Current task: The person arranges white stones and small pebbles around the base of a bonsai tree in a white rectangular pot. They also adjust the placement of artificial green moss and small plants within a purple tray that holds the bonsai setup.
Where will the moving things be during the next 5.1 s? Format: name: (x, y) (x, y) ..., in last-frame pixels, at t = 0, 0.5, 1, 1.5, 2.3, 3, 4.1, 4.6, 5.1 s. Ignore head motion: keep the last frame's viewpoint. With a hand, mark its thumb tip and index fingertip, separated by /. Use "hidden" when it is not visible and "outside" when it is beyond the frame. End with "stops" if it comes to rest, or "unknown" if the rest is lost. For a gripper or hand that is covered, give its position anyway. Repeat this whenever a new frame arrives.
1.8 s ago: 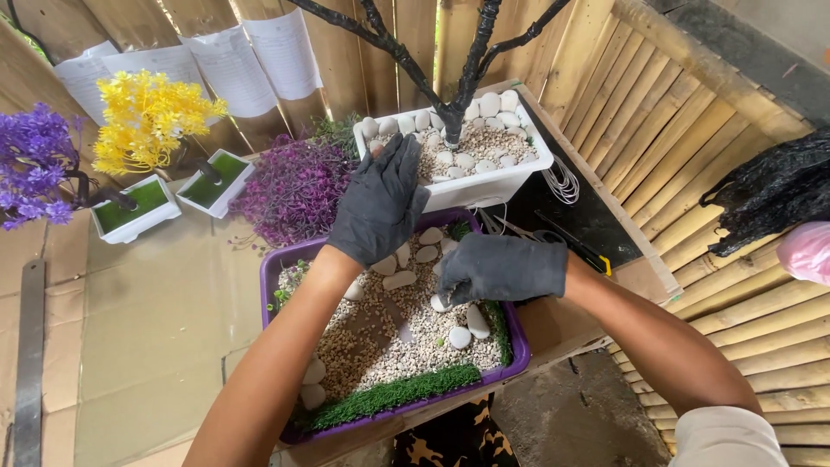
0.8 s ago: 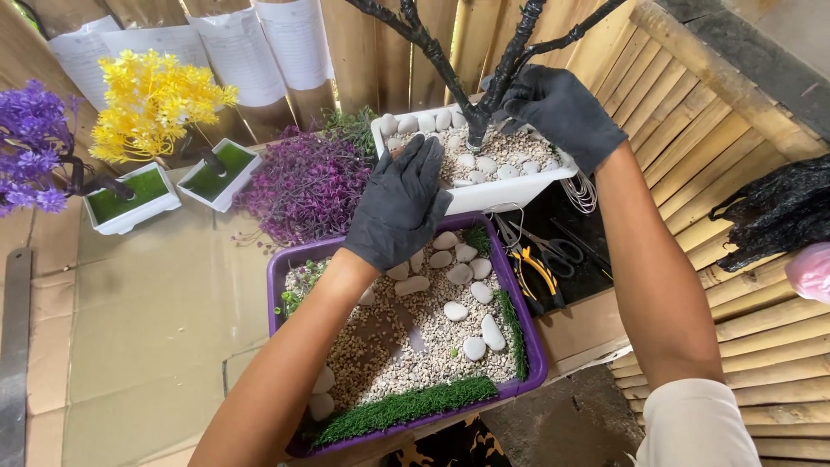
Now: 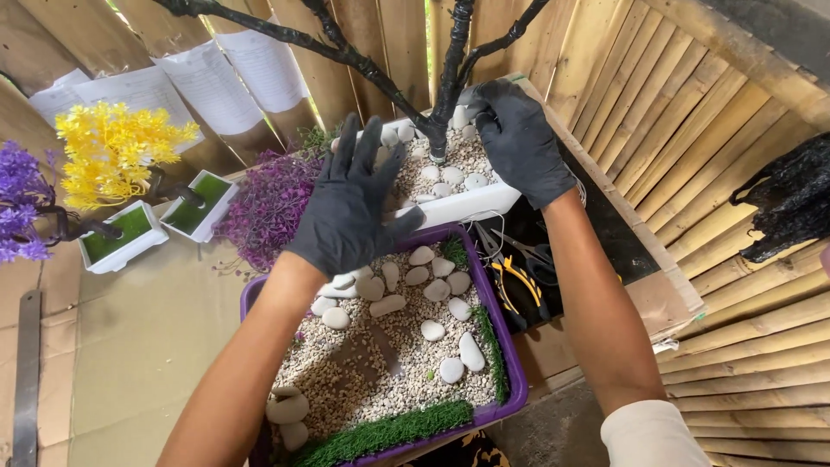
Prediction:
left hand: (425, 212)/(410, 141) (441, 183)/(452, 123) (428, 178)/(441, 135) (425, 188)/(431, 142) (433, 186)/(430, 142) (426, 178)/(421, 135) (411, 164)/(414, 134) (403, 149)/(384, 97) (398, 147)/(371, 95)
right hand: (489, 114)/(468, 98) (479, 114)/(486, 123) (473, 116)/(470, 113) (471, 112)/(471, 112) (450, 127)/(459, 129) (465, 137)/(450, 133) (473, 124)/(459, 118) (381, 367)/(367, 333) (388, 392)/(369, 404)

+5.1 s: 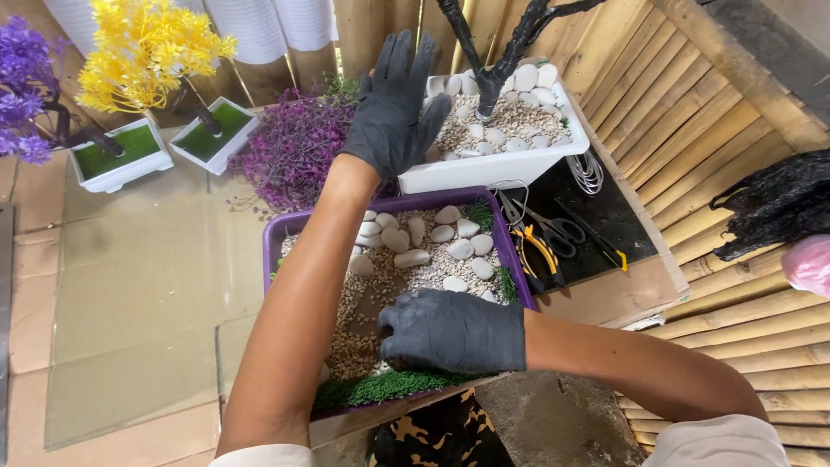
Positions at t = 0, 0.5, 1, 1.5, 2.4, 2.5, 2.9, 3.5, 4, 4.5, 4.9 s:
pinch of small beige pebbles: (388, 348) (414, 317) (475, 238) (522, 100) hidden hidden hidden hidden hidden hidden hidden
left hand: (449, 98)/(430, 40) (441, 102)/(427, 46) (433, 106)/(423, 47) (430, 103)/(417, 45) (444, 116)/(439, 50) (456, 125)/(462, 52) (475, 147)/(478, 90) (469, 135)/(470, 98) (475, 143)/(475, 103) (473, 141)/(473, 101) (481, 143)/(482, 100)
right hand: (411, 339)/(391, 349) (443, 296)/(413, 323) (471, 240)/(467, 238) (508, 89)/(496, 77) (540, 91)/(519, 77) (546, 91)/(529, 67) (528, 85)/(535, 66) (512, 99)/(510, 75) (513, 103)/(505, 82) (512, 102)/(510, 92) (506, 102)/(512, 93)

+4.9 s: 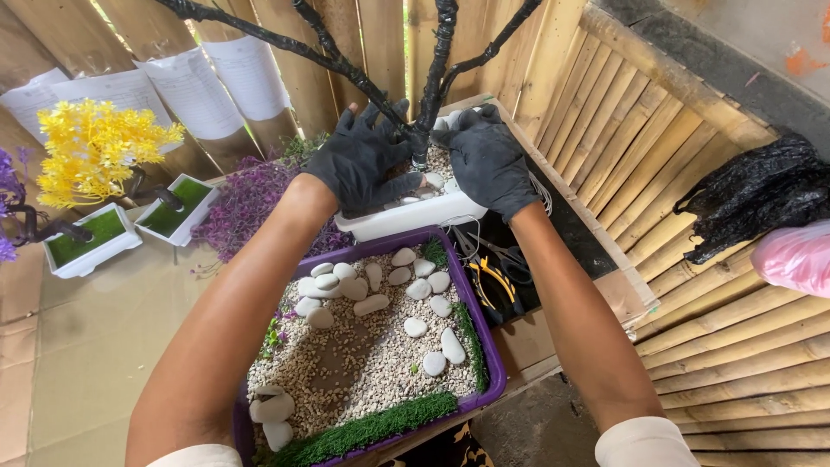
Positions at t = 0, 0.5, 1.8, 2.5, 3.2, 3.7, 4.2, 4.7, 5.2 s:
left hand: (419, 187)/(418, 147) (417, 192)/(416, 146) (415, 183)/(415, 151) (417, 182)/(411, 154) (412, 186)/(409, 156) (419, 217)/(412, 157) (417, 231)/(407, 167) (404, 217)/(410, 168) (415, 216)/(396, 153)
right hand: (435, 148)/(441, 138) (437, 144)/(444, 130) (436, 149)/(438, 139) (447, 146)/(437, 143) (451, 149)/(439, 147) (449, 148)/(434, 147) (454, 143)/(441, 145) (453, 165)/(445, 135) (427, 198)/(428, 157)

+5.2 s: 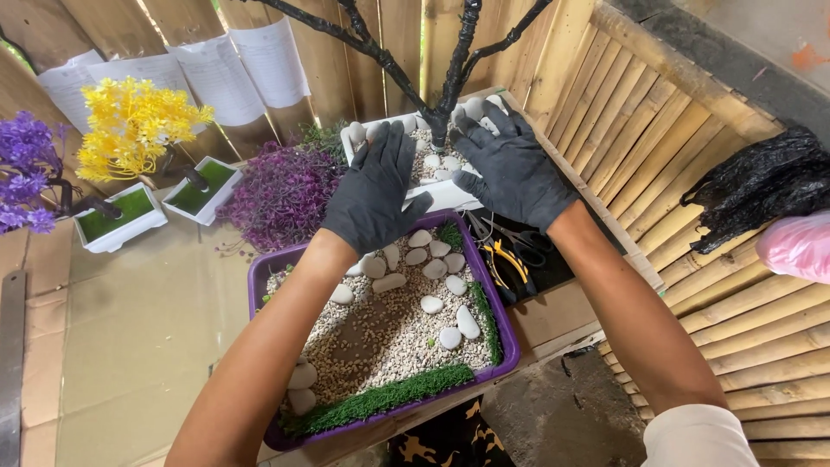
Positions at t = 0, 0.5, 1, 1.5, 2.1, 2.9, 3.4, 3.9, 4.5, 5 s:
pinch of small beige pebbles: hidden hidden hidden (402, 354) (426, 266) (481, 137) hidden hidden hidden hidden
left hand: (435, 198)/(418, 136) (441, 198)/(398, 144) (390, 214)/(376, 155) (394, 214)/(376, 154) (396, 227)/(375, 158) (389, 217)/(375, 155) stops
right hand: (448, 179)/(449, 141) (420, 320)/(412, 291) (420, 351)/(379, 363) (406, 357)/(402, 350) (428, 266)/(417, 255) (489, 129)/(475, 130) (460, 176)/(450, 148) (440, 178)/(445, 120) (430, 213)/(444, 135) (446, 206)/(455, 145)

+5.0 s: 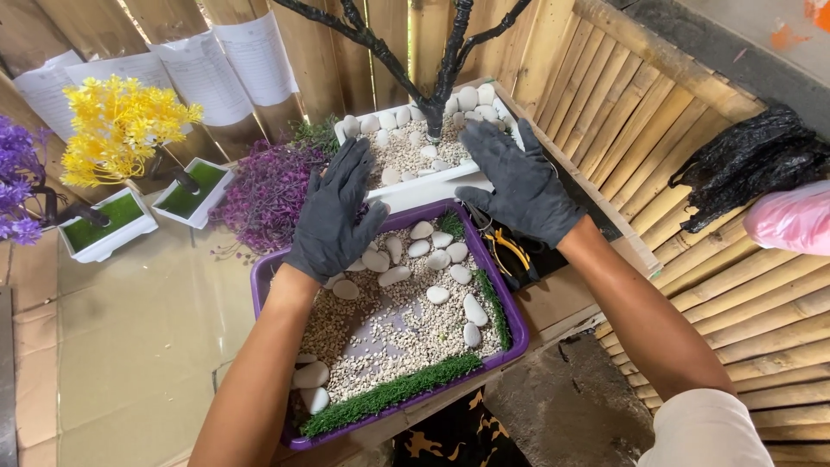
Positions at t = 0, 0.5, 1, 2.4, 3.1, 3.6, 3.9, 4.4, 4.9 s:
pinch of small beige pebbles: hidden hidden hidden hidden (386, 357) (407, 330) (421, 286) (463, 130) (498, 123)
left hand: (390, 206)/(377, 151) (391, 205)/(378, 152) (422, 195)/(424, 151) (425, 204)/(415, 147) (426, 207)/(415, 155) (424, 204)/(418, 157) (427, 203)/(418, 158) (417, 197)/(416, 153) (419, 198)/(416, 153)
right hand: (447, 196)/(453, 134) (431, 200)/(438, 151) (437, 190)/(449, 137) (431, 354)/(404, 343) (406, 348)/(379, 367) (406, 331)/(394, 332) (416, 294)/(399, 282) (460, 140)/(460, 125) (500, 126)/(496, 116)

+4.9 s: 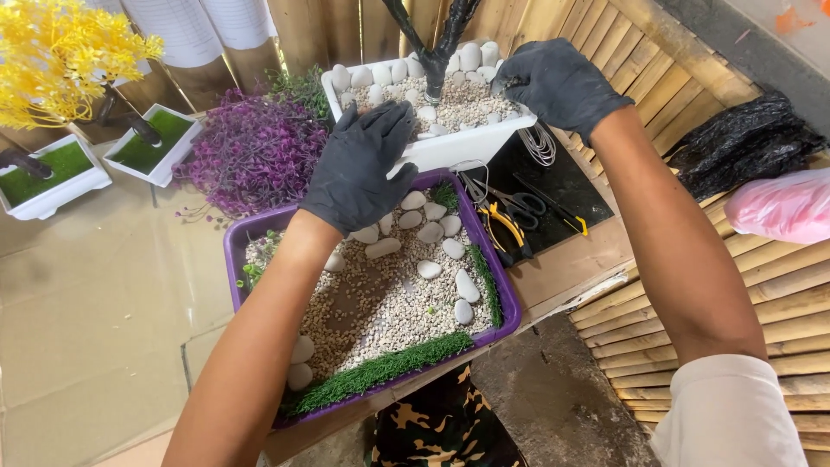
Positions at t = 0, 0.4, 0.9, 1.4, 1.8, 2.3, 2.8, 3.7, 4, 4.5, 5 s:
right hand: (504, 92)/(499, 80) (515, 89)/(503, 84) (542, 117)/(502, 91) (516, 122)/(495, 80) (462, 166)/(465, 79) (447, 174)/(451, 98) (438, 170)/(446, 96) (453, 172)/(466, 79) (457, 157)/(470, 66) (443, 162)/(455, 59) (439, 163)/(440, 71)

